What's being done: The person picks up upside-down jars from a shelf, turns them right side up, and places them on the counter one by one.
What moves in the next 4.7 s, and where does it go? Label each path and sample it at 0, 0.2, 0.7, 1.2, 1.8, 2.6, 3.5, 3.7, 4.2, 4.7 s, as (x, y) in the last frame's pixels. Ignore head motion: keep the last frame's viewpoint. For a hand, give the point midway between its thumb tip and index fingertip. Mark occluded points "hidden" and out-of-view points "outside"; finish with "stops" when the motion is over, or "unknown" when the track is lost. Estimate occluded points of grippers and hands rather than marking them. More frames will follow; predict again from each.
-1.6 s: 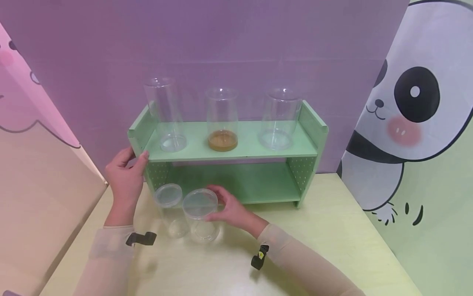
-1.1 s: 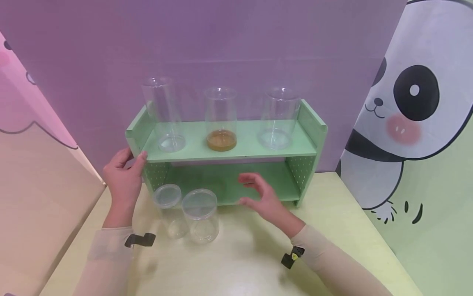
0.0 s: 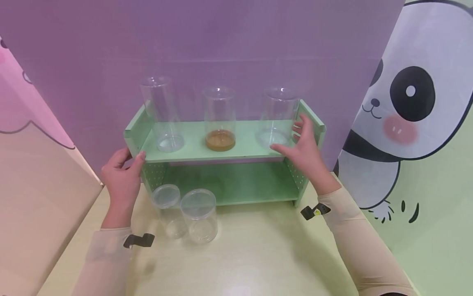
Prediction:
clear plastic jar with translucent lid: (277, 118) (277, 118) (277, 118) (276, 119) (279, 121) (279, 133) (260, 166) (258, 174) (251, 190) (246, 202)
right hand: (279, 129) (278, 125) (274, 123) (272, 125) (275, 126) (274, 140) (258, 173) (254, 182) (249, 195) (244, 206)

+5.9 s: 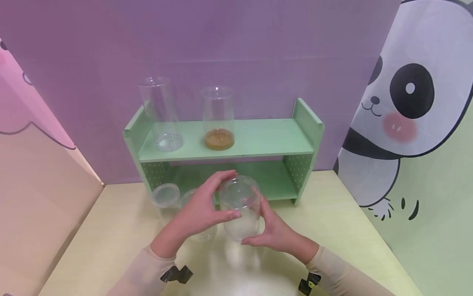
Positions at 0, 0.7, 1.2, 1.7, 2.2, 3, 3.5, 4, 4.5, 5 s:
clear plastic jar with translucent lid: (240, 208) (237, 205) (239, 203) (244, 201) (246, 201) (245, 199) (247, 198) (249, 198) (248, 201) (247, 202)
left hand: (232, 191) (220, 190) (214, 192) (213, 198) (212, 202) (215, 203) (222, 207) (233, 217) (239, 215) (232, 215)
right hand: (239, 211) (245, 209) (252, 204) (259, 198) (260, 191) (263, 190) (261, 185) (254, 180) (245, 184) (244, 185)

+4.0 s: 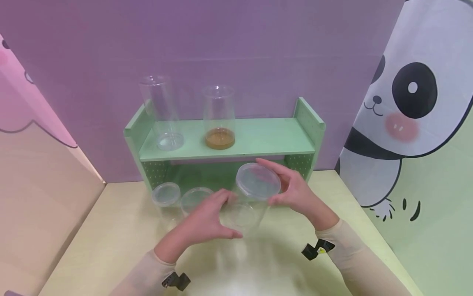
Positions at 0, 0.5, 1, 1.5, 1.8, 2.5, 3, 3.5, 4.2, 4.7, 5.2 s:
clear plastic jar with translucent lid: (249, 198) (248, 201) (247, 201) (249, 202) (252, 202) (252, 204) (251, 204) (241, 202) (232, 209) stops
left hand: (233, 217) (239, 215) (232, 214) (195, 183) (167, 169) (134, 147) stops
right hand: (254, 180) (246, 184) (245, 185) (247, 186) (249, 186) (249, 186) (247, 188) (238, 187) (228, 196) stops

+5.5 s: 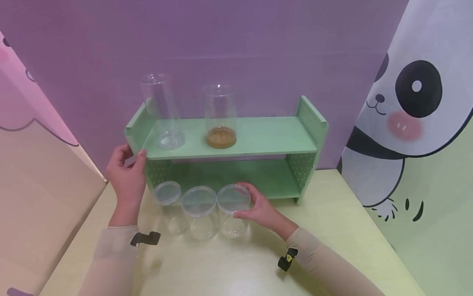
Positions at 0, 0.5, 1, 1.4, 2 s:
right hand: (229, 198) (239, 184) (239, 155) (227, 131) (221, 123)

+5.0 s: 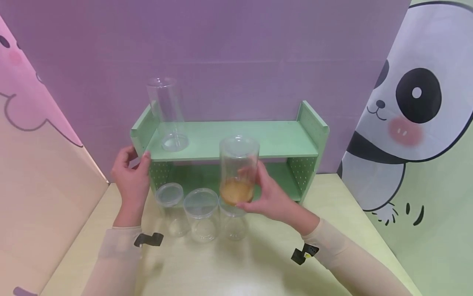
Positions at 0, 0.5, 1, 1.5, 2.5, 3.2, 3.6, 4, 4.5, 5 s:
clear plastic jar with brown lid: (238, 171) (239, 182) (239, 185) (238, 189) (232, 197) (230, 194) (232, 194) (234, 193) (235, 193) (240, 191)
left hand: (141, 149) (141, 149) (140, 147) (171, 158) (227, 175) (212, 175) (204, 181) (201, 189) (205, 195) (213, 203)
right hand: (234, 182) (235, 191) (234, 194) (233, 196) (229, 204) (236, 202) (243, 198) (248, 187) (253, 183) (254, 179)

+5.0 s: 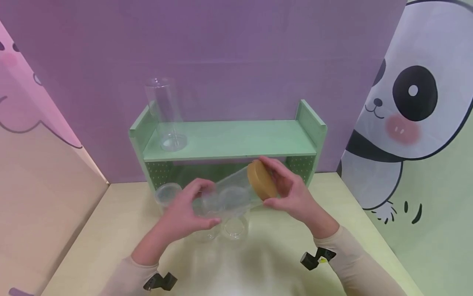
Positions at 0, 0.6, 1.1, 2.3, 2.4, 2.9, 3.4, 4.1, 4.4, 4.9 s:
clear plastic jar with brown lid: (239, 191) (236, 202) (238, 202) (251, 200) (253, 200) (265, 195) (268, 194) (263, 201) (263, 204) (262, 208)
left hand: (212, 202) (234, 219) (237, 217) (138, 148) stops
right hand: (252, 178) (232, 180) (233, 179) (246, 180) (247, 179) (259, 176) (264, 177) (259, 186) (258, 189) (257, 195)

